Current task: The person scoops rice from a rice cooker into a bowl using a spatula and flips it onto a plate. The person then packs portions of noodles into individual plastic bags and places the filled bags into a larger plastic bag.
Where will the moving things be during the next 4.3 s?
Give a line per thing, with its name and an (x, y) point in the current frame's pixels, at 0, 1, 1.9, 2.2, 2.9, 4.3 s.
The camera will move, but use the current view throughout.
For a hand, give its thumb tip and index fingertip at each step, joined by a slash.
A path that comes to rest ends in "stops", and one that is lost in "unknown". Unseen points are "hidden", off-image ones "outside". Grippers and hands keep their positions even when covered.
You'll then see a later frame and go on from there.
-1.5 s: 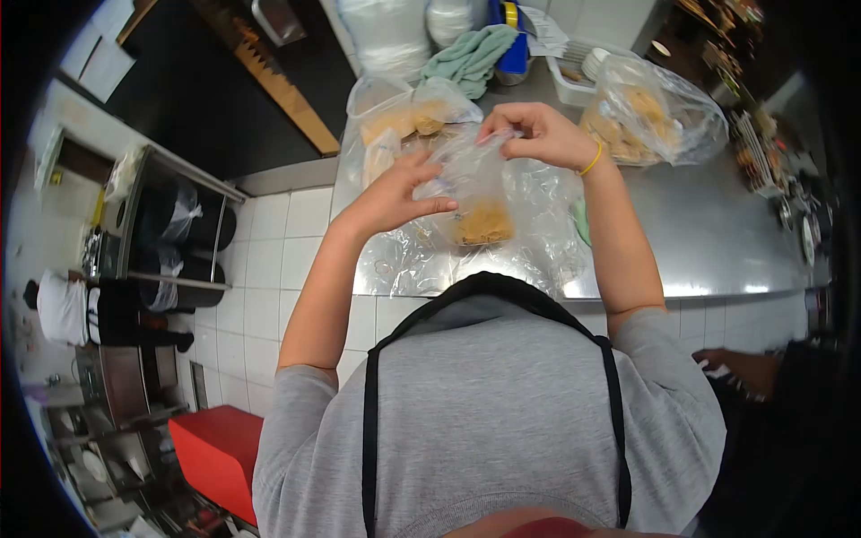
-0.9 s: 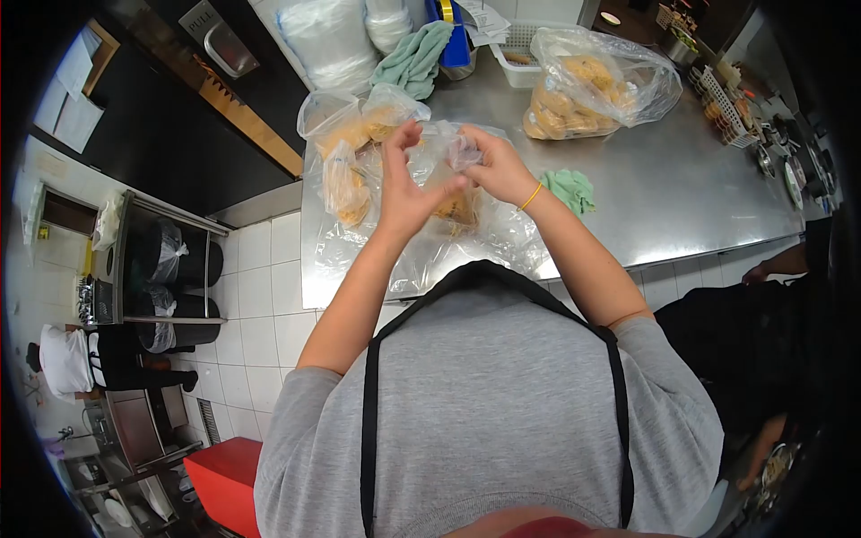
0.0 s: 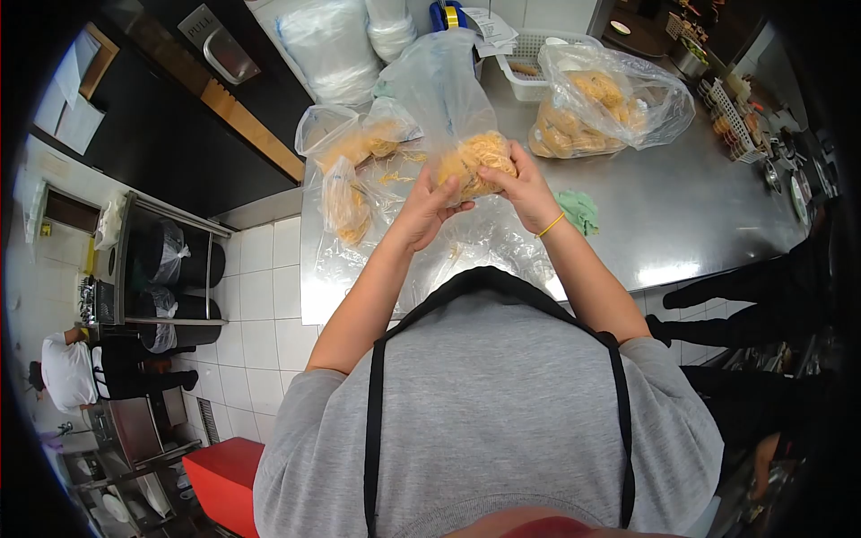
small clear bag of noodles: (471, 159) (471, 161) (445, 170) (464, 177) (451, 192) (486, 235)
left hand: (453, 172)/(456, 158) (474, 181)/(452, 152) (454, 187)/(449, 172) (468, 195)/(458, 173) (462, 201)/(455, 181) (490, 251)/(498, 252)
right hand: (482, 166)/(482, 152) (483, 163)/(479, 157) (467, 189)/(464, 161) (470, 183)/(464, 162) (466, 173)/(458, 160) (473, 206)/(469, 220)

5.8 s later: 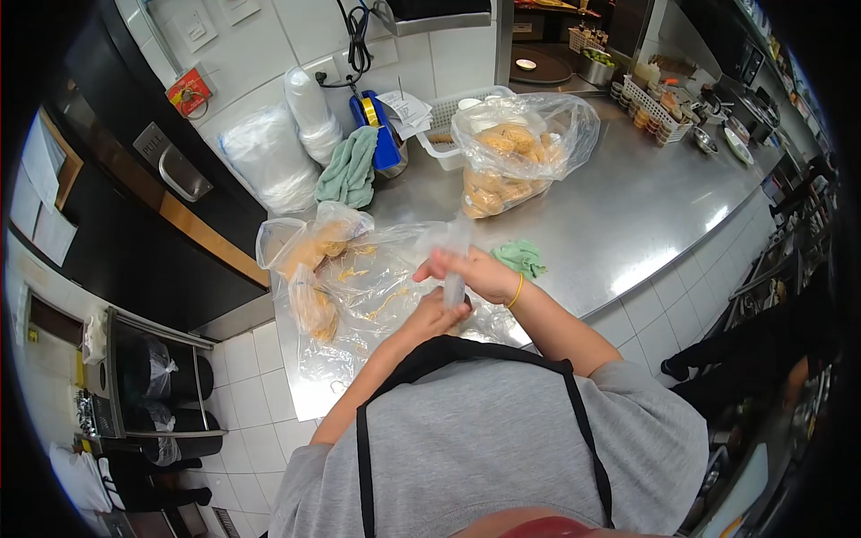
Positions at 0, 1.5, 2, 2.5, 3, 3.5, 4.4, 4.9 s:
small clear bag of noodles: (453, 293) (437, 285) (434, 267) (433, 262) (440, 254) (416, 278) (435, 283) (437, 307)
left hand: (460, 300)/(469, 309) (436, 260)/(442, 275) (416, 240)/(434, 235) (417, 226)/(431, 220) (421, 242)/(439, 234) (389, 247)/(415, 239) (416, 270)/(418, 273) (448, 297)/(449, 284)
right hand: (437, 250)/(441, 275) (439, 247)/(431, 220) (483, 190)/(450, 184) (443, 225)/(434, 200) (438, 268)/(436, 232) (446, 262)/(438, 248) (433, 299)/(442, 269) (431, 302)/(424, 273)

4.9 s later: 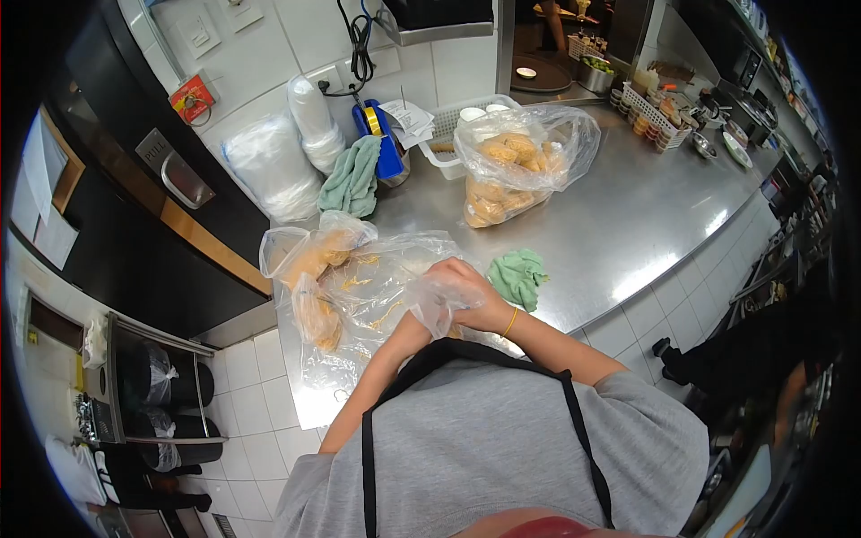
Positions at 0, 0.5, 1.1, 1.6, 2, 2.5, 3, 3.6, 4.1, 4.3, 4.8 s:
small clear bag of noodles: (441, 316) (450, 318) (466, 326) (439, 280) (437, 279) (450, 314) (453, 316) (446, 318) stops
left hand: (452, 306)/(452, 293) (446, 301)/(442, 307) (455, 319)/(453, 315) (415, 284)/(421, 284) (422, 283)/(419, 289) (442, 303)/(436, 304) (448, 307)/(438, 301) (440, 310)/(438, 302) (440, 314)/(428, 308) (434, 306)/(425, 304) (440, 312)/(435, 300)
right hand: (436, 311)/(428, 283) (492, 239)/(491, 252) (480, 291)/(485, 292) (436, 305)/(436, 317) (437, 314)/(442, 308) (459, 290)/(459, 295) (471, 280)/(463, 291) (454, 312)/(450, 303) (443, 319)/(443, 309) (439, 311)/(441, 299) (448, 306)/(443, 294)

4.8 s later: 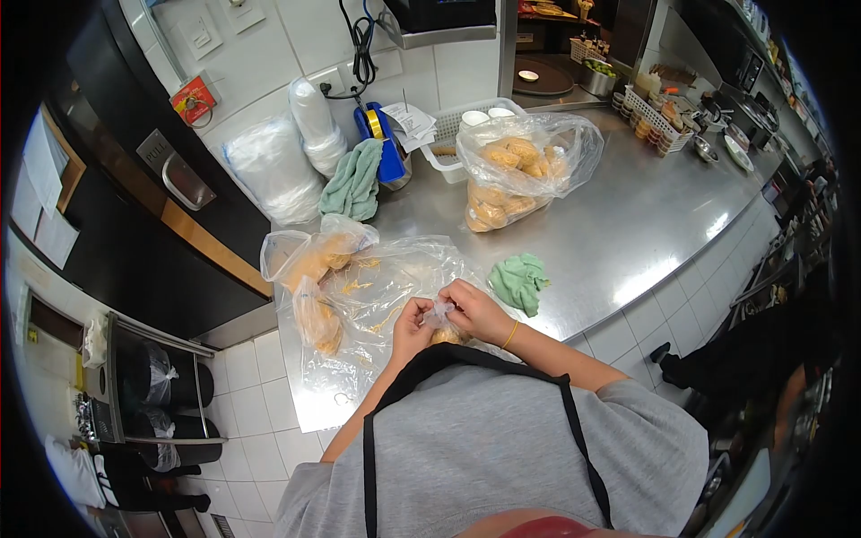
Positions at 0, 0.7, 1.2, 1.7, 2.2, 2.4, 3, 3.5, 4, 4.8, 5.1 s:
small clear bag of noodles: (444, 330) (434, 310) (385, 305) (389, 319) (402, 325) (403, 324) (445, 332) (440, 332) (445, 333) (466, 283) (465, 284)
clear plastic sheet: (385, 296) (385, 296) (399, 309) (384, 299) (383, 296) (383, 293) (375, 303) stops
left hand: (441, 317)/(436, 305) (415, 309)/(408, 297) (358, 303)/(345, 296) (364, 317)/(352, 306) (378, 320)/(364, 311) (377, 317)/(366, 307) (435, 327)/(432, 316) (443, 325)/(440, 321) (443, 332)/(438, 329) (337, 291)/(289, 267) (294, 277)/(250, 280)
right hand: (449, 311)/(445, 299) (470, 300)/(478, 279) (446, 333)/(448, 330) (448, 350)/(444, 344) (425, 360)/(429, 358) (407, 343)/(408, 347) (444, 326)/(441, 316) (448, 329)/(446, 323) (451, 330)/(448, 324) (483, 301)/(479, 293) (481, 304)/(479, 295)

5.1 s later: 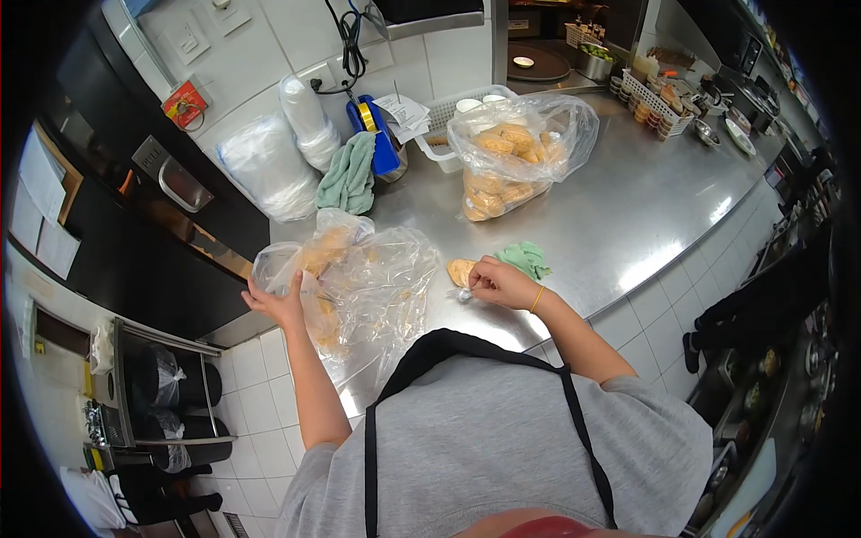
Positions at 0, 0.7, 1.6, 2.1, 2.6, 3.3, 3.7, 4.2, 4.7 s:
small clear bag of noodles: (309, 261) (342, 257) (460, 307) (443, 293) (453, 296) (443, 311) (439, 326) (445, 313) (439, 311)
left hand: (291, 274)/(248, 278) (315, 242)/(311, 241) (456, 295)/(458, 280) (447, 252)/(463, 260) (465, 262)/(469, 264) (450, 278)/(450, 283) (444, 299)/(442, 308) (442, 293)/(440, 293) (438, 287)/(441, 292)
right hand: (479, 294)/(476, 286) (425, 293)/(418, 238) (434, 253)/(429, 254) (424, 232)/(419, 217) (476, 169)/(454, 178) (442, 219)/(436, 243) (456, 187)/(461, 217) (468, 181)/(474, 209) (439, 256)/(432, 259)

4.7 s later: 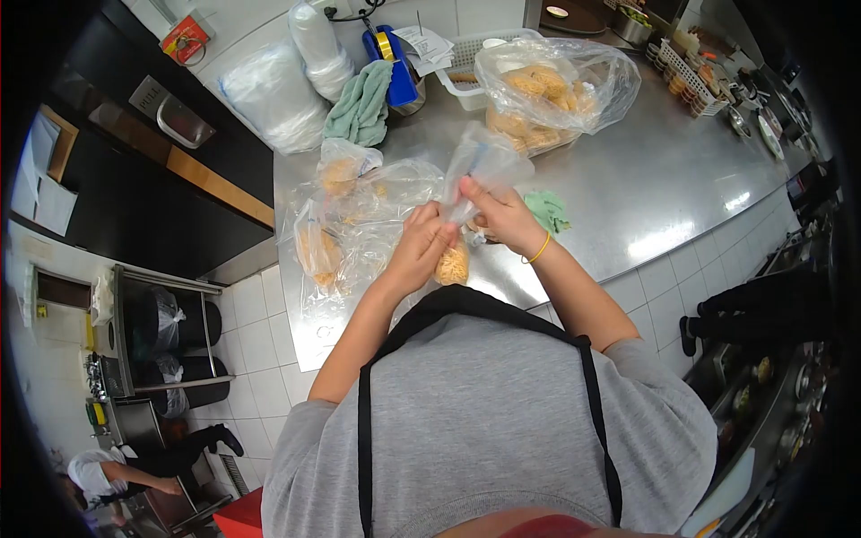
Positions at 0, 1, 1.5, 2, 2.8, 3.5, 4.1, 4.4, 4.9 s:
small clear bag of noodles: (452, 256) (434, 214) (449, 205) (460, 226) (435, 232) (456, 240) (474, 270) (468, 260) (468, 267)
left hand: (453, 229)/(456, 234) (405, 186)/(427, 189) (415, 187)/(432, 181) (429, 210)/(446, 209) (396, 198)/(422, 197) (417, 207)/(438, 231) (475, 256)/(483, 260) (462, 248)/(463, 260) (460, 255)/(461, 259)
right hand: (458, 194)/(449, 198) (447, 206)/(438, 166) (449, 227)/(459, 188) (471, 195)/(428, 246) (464, 217)/(453, 202) (467, 213)/(444, 224) (440, 252)/(434, 232) (494, 179)/(492, 185) (494, 231)/(496, 230)

